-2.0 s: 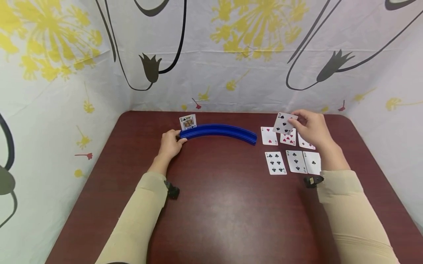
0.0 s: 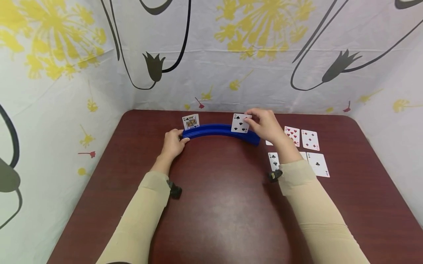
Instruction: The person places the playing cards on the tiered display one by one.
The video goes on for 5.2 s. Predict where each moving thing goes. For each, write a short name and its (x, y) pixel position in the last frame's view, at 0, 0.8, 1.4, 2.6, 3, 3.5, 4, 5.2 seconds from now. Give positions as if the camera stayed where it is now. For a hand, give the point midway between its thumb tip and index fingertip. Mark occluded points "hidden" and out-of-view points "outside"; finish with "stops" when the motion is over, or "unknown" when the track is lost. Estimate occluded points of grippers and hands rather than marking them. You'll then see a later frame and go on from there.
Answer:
five of spades card: (241, 123) (230, 124) (221, 125) (205, 127) (200, 128) (195, 129) stops
right hand: (247, 118) (237, 119) (228, 120) (211, 121) (206, 121) (201, 123) (198, 123) (208, 127)

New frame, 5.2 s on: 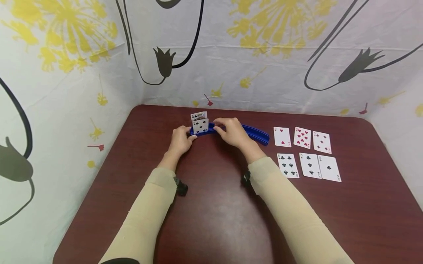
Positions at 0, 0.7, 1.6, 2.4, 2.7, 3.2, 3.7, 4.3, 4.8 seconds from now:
right hand: (217, 125) (232, 124) (246, 123) (261, 121) (266, 120) (276, 121) (283, 123) (292, 124) (300, 125)

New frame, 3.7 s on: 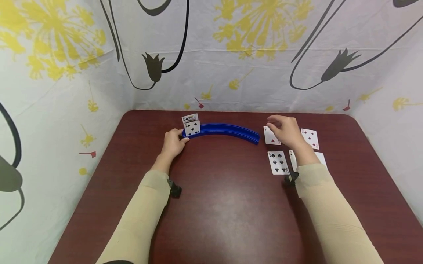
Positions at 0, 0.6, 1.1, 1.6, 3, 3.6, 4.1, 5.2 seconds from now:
right hand: (272, 122) (280, 123) (287, 123) (296, 123) (312, 131) (311, 131) (312, 136) (312, 136)

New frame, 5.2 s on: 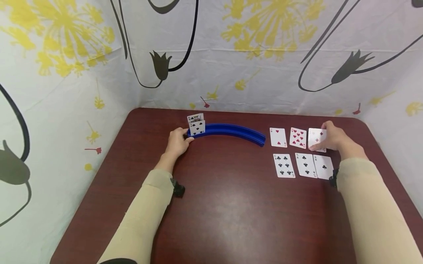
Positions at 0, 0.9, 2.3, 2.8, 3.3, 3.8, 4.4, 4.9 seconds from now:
five of diamonds card: (318, 139) (323, 130) (306, 123) (299, 121) (291, 119) (284, 118) (268, 118) (256, 119)
right hand: (320, 139) (334, 122) (316, 117) (308, 114) (301, 112) (292, 111) (276, 111) (264, 113)

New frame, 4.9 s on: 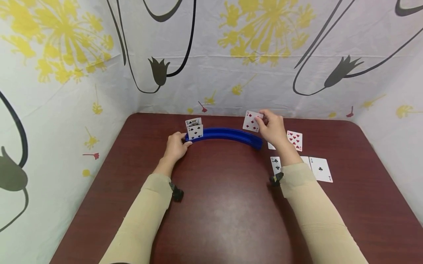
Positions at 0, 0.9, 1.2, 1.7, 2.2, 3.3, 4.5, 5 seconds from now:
five of diamonds card: (252, 122) (239, 120) (235, 120) (230, 120) (225, 120) (216, 122) stops
right hand: (260, 116) (245, 115) (241, 115) (236, 115) (231, 115) (221, 118) (234, 120) (248, 123)

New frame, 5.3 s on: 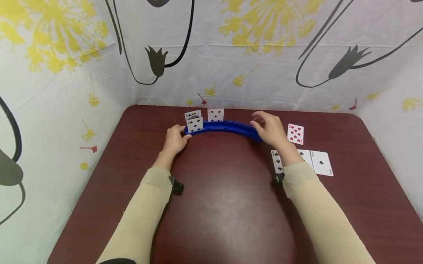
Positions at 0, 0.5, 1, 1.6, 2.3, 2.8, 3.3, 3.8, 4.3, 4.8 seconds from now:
ace of clubs card: (321, 163) (321, 163) (321, 163) (321, 163) (321, 163) (321, 163) (322, 163) (324, 163) (326, 161) (327, 154)
right hand: (255, 119) (269, 123) (284, 126) (297, 128) (310, 139) (315, 154) (323, 160) (323, 160) (326, 158) (329, 148)

